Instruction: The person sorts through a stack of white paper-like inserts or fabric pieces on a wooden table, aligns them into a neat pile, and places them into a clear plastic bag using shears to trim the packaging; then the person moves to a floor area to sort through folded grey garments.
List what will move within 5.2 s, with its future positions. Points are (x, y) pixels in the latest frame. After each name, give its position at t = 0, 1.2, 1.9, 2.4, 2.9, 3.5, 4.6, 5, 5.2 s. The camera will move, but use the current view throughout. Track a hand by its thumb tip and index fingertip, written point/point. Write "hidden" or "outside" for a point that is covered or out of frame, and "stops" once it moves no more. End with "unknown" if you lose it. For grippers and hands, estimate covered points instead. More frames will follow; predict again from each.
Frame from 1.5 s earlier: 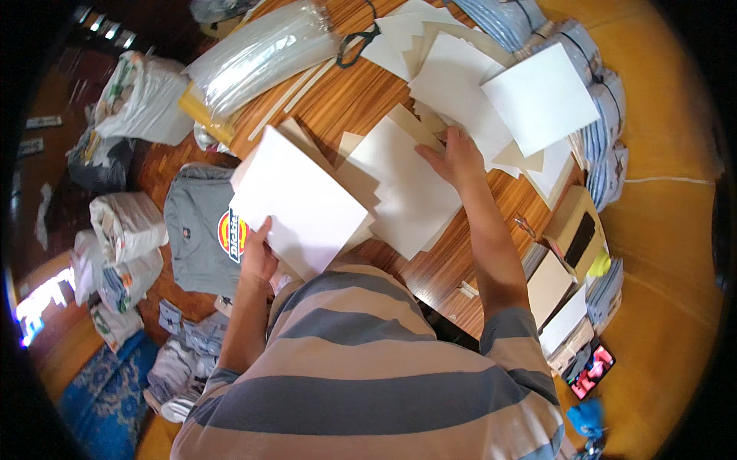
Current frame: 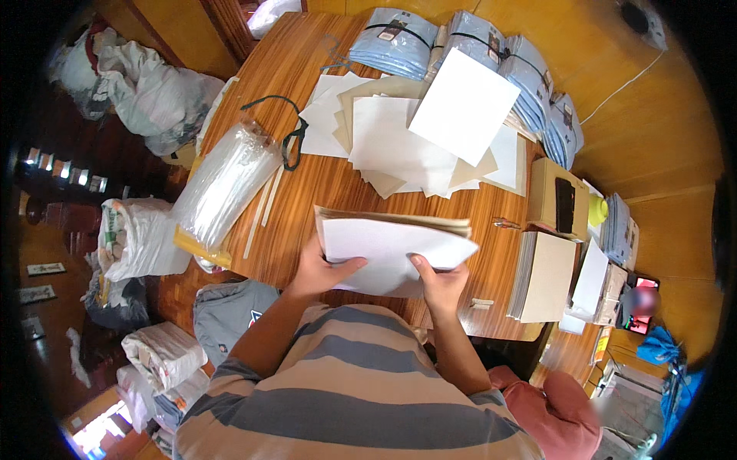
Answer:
stack of white cardboard inserts: (391, 251) (323, 234) (339, 242) (352, 223) (330, 241) (335, 235) stops
bunch of tan cardboard sheets: hidden (431, 153) (356, 113) (356, 113) (356, 113) (356, 113) (366, 141) (391, 145) (403, 143)
single white cardboard sheet: (464, 106) (464, 106) (464, 106) (464, 106) (431, 139) (331, 233) hidden hidden hidden
left hand: (363, 261)/(354, 234) (293, 228)/(297, 223) (296, 254)/(290, 208) (323, 243)/(318, 212) (311, 249)/(296, 240) (302, 237)/(304, 225) (311, 245)/(310, 233) stops
right hand: (414, 256)/(422, 245) (465, 167)/(461, 180) (363, 252)/(383, 226) (363, 235)/(378, 223) (420, 193)/(433, 153) (362, 287)/(350, 267) (408, 163)/(397, 136) (410, 106)/(414, 98) (429, 108)/(449, 102)

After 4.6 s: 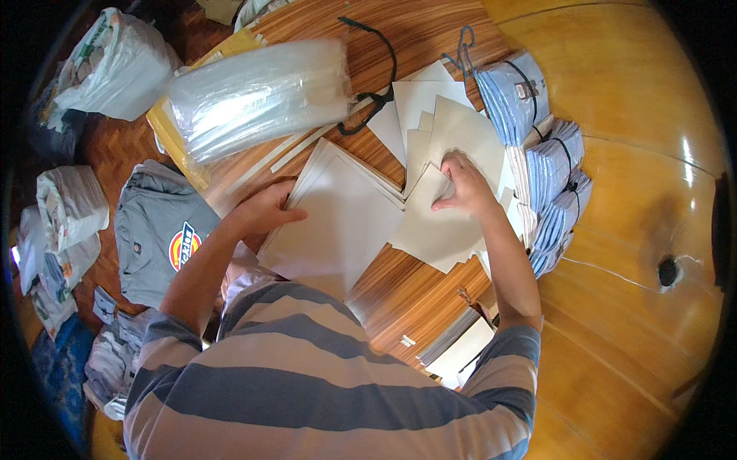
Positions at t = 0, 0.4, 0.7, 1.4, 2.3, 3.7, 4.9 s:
stack of white cardboard inserts: (332, 219) (335, 218) (335, 218) (334, 221) (321, 218) (286, 240) (279, 246)
bunch of tan cardboard sheets: (451, 190) (451, 192) (450, 182) (476, 191) (438, 244) (375, 249) (350, 255)
left hand: (304, 216)/(308, 199) (306, 217)/(310, 199) (304, 217)/(309, 199) (304, 213)/(311, 195) (297, 179)/(312, 179) (304, 175)/(312, 153) (309, 195)/(309, 157)
right hand: (438, 200)/(450, 173) (476, 153)/(484, 149) (483, 162)/(498, 167) (533, 183)/(538, 184) (438, 281)/(438, 273) (418, 259)/(416, 259) (368, 239)/(390, 237)

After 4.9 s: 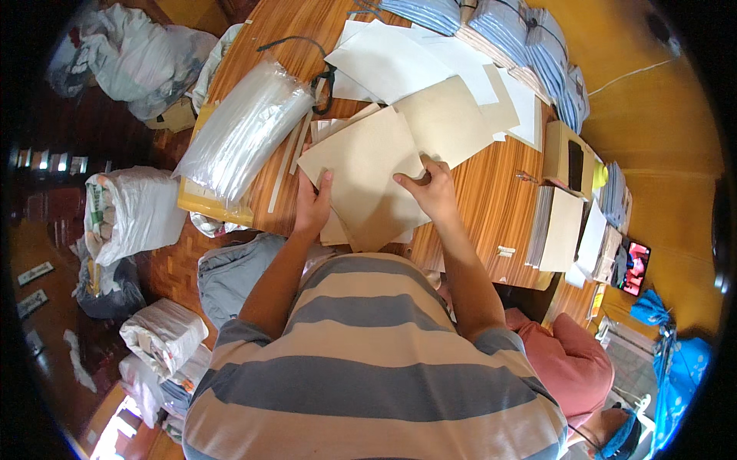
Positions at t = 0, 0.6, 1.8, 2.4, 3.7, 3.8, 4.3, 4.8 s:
stack of white cardboard inserts: (334, 228) (348, 206) (395, 217) (386, 190) (392, 192) (391, 191) stops
bunch of tan cardboard sheets: (366, 175) (406, 149) hidden hidden hidden hidden hidden hidden
bunch of white cardboard sheets: (386, 63) (386, 63) (386, 63) (386, 63) (377, 75) (375, 74) (446, 44) (439, 90)
left hand: (329, 173)/(310, 149) (317, 174)/(313, 150) (367, 214)/(356, 174) (368, 186)/(361, 177) (368, 192)/(356, 185) stops
right hand: (400, 176)/(419, 164) (394, 221)/(410, 201) (410, 219)/(435, 206) (454, 163)/(469, 164) (401, 53)/(419, 42) (399, 46)/(412, 42) (446, 6)/(442, 4) (439, 76)/(427, 45)

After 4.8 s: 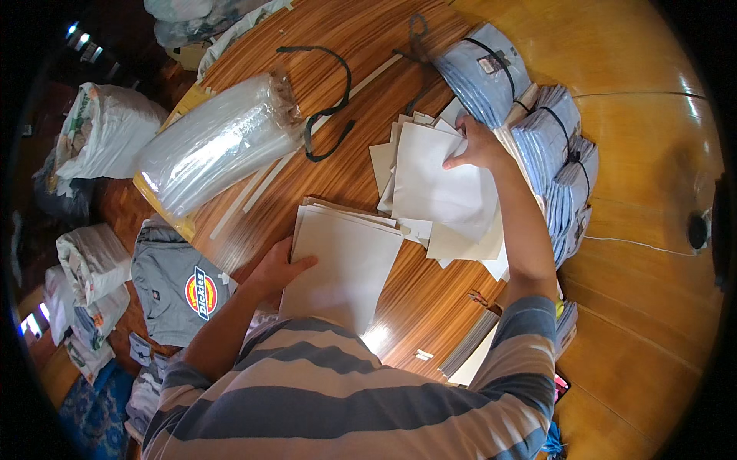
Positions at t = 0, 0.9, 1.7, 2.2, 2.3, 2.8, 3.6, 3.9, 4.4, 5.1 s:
stack of white cardboard inserts: (342, 266) (339, 383) stops
bunch of white cardboard sheets: (443, 178) (614, 227) (482, 354) (468, 327) (474, 334) (438, 337) (411, 340) (398, 342) (440, 316) (371, 354)
single tan-backed cardboard sheet: hidden (526, 147) (509, 282) (453, 216) (427, 222) (392, 248) hidden hidden (336, 235) (386, 270)
left hand: (317, 260)/(313, 244) (315, 253)/(302, 215) (437, 286)/(441, 279) (361, 155)/(388, 156) (362, 172)/(383, 170) (401, 294)/(406, 285) (397, 252)/(409, 241) (408, 288)/(420, 278) (333, 169)/(339, 159) (312, 315)/(334, 307)
right hand: (451, 166)/(460, 125) (637, 259)/(646, 251) (490, 344)/(502, 339) (477, 345)/(485, 338) (486, 351)/(492, 342) (457, 335)/(460, 324) (425, 338)/(432, 331) (421, 338)/(431, 329) (445, 338)/(448, 333) (385, 363)/(408, 350)

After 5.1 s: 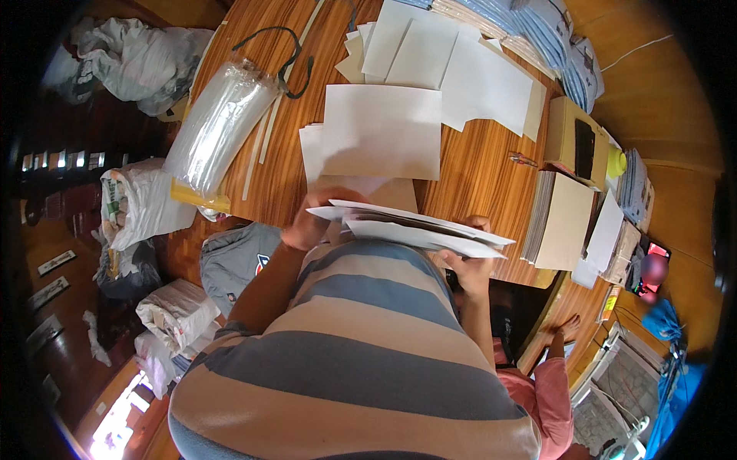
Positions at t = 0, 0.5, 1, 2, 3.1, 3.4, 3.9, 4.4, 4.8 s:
stack of white cardboard inserts: (374, 193) (374, 193) (374, 193) (348, 180) (377, 176) (380, 194) (389, 154) (349, 174) (356, 176)
bunch of white cardboard sheets: (409, 228) (371, 226) (290, 172) hidden hidden hidden hidden hidden hidden
left hand: (324, 199)/(358, 198) (348, 230)/(342, 215) (253, 186)/(246, 169) (322, 152)/(312, 142) (341, 188)/(316, 141) (351, 203)/(323, 157) (355, 173)/(340, 152) (321, 197)/(315, 195) (320, 132)/(306, 131)
right hand: (442, 247)/(461, 225) (412, 256)/(424, 223) (397, 110)/(408, 90) (389, 177)/(406, 164) (398, 202)/(418, 173) (393, 211)/(416, 187) (407, 183)/(417, 174) (388, 181)/(410, 170) (448, 119)/(468, 87)

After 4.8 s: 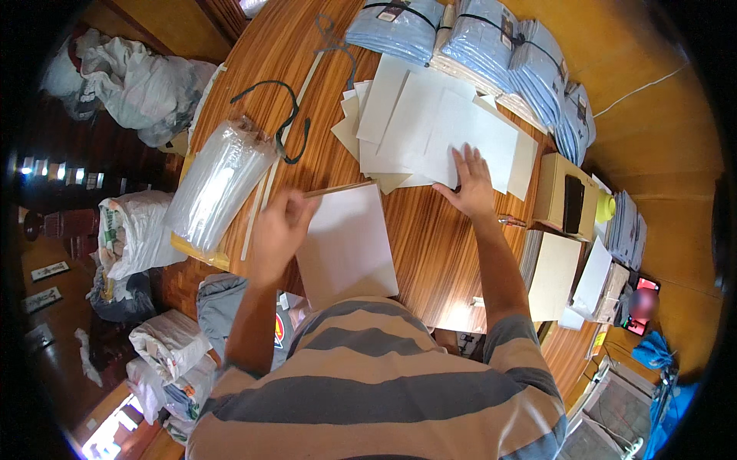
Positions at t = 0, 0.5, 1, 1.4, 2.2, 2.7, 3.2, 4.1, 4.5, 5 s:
bunch of white cardboard sheets: (435, 124) (434, 127) (403, 135) (382, 106) (342, 231) (354, 237) (353, 233) (375, 208) (395, 215) (331, 248)
left hand: (315, 205)/(301, 201) (385, 120)/(362, 108) (366, 137)/(358, 126) (275, 159)/(265, 138) (294, 224)/(295, 220) (290, 233)/(300, 228) (305, 241)/(308, 233) (308, 262)/(311, 235) (303, 259)/(306, 233) (276, 210)/(301, 197)
right hand: (438, 183)/(459, 149) (428, 187)/(453, 161) (432, 185)/(453, 159) (449, 169)/(517, 111) (536, 258)/(526, 247) (401, 267)/(397, 274) (396, 237)/(419, 209) (427, 208)/(427, 201) (471, 197)/(475, 189) (374, 219)/(376, 182)

